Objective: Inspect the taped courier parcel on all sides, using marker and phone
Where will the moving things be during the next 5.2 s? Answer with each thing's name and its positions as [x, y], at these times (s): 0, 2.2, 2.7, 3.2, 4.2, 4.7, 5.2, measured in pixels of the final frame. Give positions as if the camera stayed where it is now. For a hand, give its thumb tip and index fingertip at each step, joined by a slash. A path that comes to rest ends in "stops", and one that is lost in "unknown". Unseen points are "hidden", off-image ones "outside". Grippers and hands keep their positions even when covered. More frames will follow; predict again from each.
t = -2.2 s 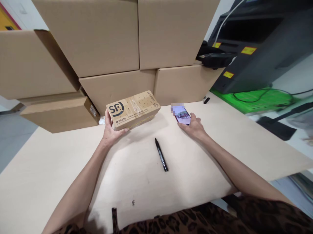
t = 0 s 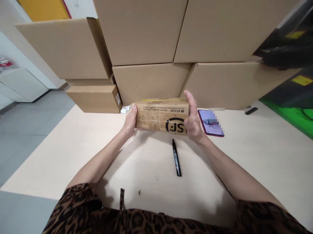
SF Express cardboard parcel with yellow tape: [161, 117] [165, 124] [169, 116] [184, 109] [169, 96] [199, 110] [207, 134]
left hand: [133, 103]/[142, 108] [154, 137]/[150, 95] [169, 153]/[181, 121] [154, 129]/[150, 101] [136, 101]/[144, 98] [150, 107]/[164, 121] [147, 111]/[162, 122]

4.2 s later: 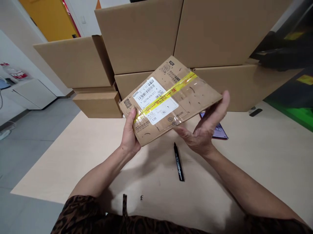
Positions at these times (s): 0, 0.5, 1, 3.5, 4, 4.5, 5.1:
SF Express cardboard parcel with yellow tape: [166, 101] [196, 113] [207, 136] [172, 129] [167, 128] [169, 128] [167, 122]
left hand: [135, 106]/[144, 103] [149, 112]/[163, 124] [147, 115]/[163, 126] [151, 138]/[141, 95] [152, 117]/[150, 123] [162, 138]/[157, 113] [148, 133]/[149, 113]
right hand: [173, 132]/[221, 92] [233, 136]/[249, 71] unknown

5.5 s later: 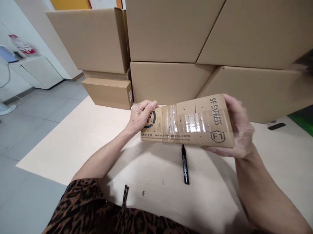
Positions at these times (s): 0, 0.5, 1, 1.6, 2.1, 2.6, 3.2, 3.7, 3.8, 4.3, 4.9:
SF Express cardboard parcel with yellow tape: [186, 122] [190, 116] [186, 115] [187, 122] [186, 127] [183, 118] [181, 116] [180, 118] [174, 117] [176, 111] [176, 111]
left hand: [158, 101]/[156, 111] [161, 111]/[155, 105] unknown
right hand: [200, 152]/[224, 96] [205, 140]/[223, 93] [202, 136]/[219, 93] [208, 120]/[207, 100] [206, 117]/[201, 106] [200, 112]/[195, 110] [196, 111]/[190, 110] [188, 116]/[195, 108] [177, 123]/[184, 110] [177, 128]/[179, 115] [184, 133]/[192, 111]

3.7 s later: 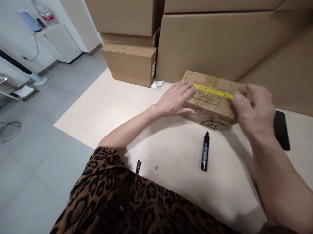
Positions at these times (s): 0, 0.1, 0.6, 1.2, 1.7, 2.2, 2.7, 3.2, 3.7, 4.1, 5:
SF Express cardboard parcel with yellow tape: [210, 99] [204, 97] [210, 89] [210, 89] [210, 89] [210, 89] [210, 89] [210, 89] [197, 93] [196, 94] [199, 99]
left hand: [193, 113]/[194, 90] [192, 113]/[193, 90] [188, 109]/[191, 86] [190, 107]/[191, 85] [191, 108]/[192, 84] [190, 108]/[192, 84] [201, 107]/[206, 84] [231, 108]/[202, 115] [191, 81]/[183, 69] [188, 87]/[185, 83] [185, 91]/[185, 84]
right hand: [222, 98]/[235, 88] [205, 105]/[219, 89] [203, 110]/[210, 95] [211, 118]/[231, 92] [205, 116]/[210, 96] [216, 115]/[215, 94] [207, 120]/[233, 84] [200, 99]/[241, 51] [195, 101]/[223, 62] [195, 103]/[199, 86] [201, 101]/[215, 68]

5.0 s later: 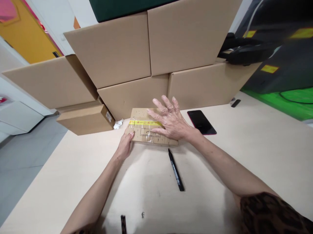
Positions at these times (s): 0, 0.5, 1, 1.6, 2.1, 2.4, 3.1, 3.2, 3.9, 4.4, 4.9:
SF Express cardboard parcel with yellow tape: [153, 127] [153, 126] [152, 125] [148, 125] [146, 126] [141, 135] [140, 142] [142, 142] [140, 149] [145, 147] [141, 136]
left hand: [135, 130]/[137, 122] [135, 130]/[137, 122] [134, 130]/[136, 123] [125, 132]/[122, 119] [120, 131]/[120, 119] [117, 136]/[120, 132] [119, 149]/[114, 131] [121, 147]/[116, 132] [104, 136]/[113, 139] unknown
right hand: [150, 131]/[144, 111] [154, 121]/[158, 100] unknown

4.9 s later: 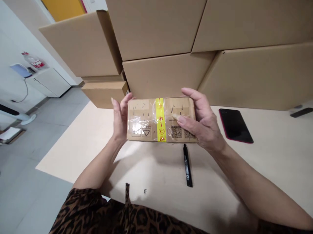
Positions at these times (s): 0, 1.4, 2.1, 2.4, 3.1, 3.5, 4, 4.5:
SF Express cardboard parcel with yellow tape: [160, 120] [160, 117] [159, 109] [158, 110] [157, 110] [158, 110] [160, 110] [157, 110]
left hand: [110, 97]/[131, 91] [144, 117]/[133, 88] [143, 94]/[143, 80] [151, 114]/[151, 98] [147, 111]/[144, 106] [146, 109]/[144, 108] [141, 107]/[144, 108] [142, 109]/[145, 108]
right hand: [176, 117]/[180, 91] [176, 116]/[184, 88] [166, 117]/[168, 100] [166, 117]/[169, 100] [164, 120]/[164, 103] [163, 122]/[156, 106] [181, 120]/[180, 99] [154, 128]/[146, 108]

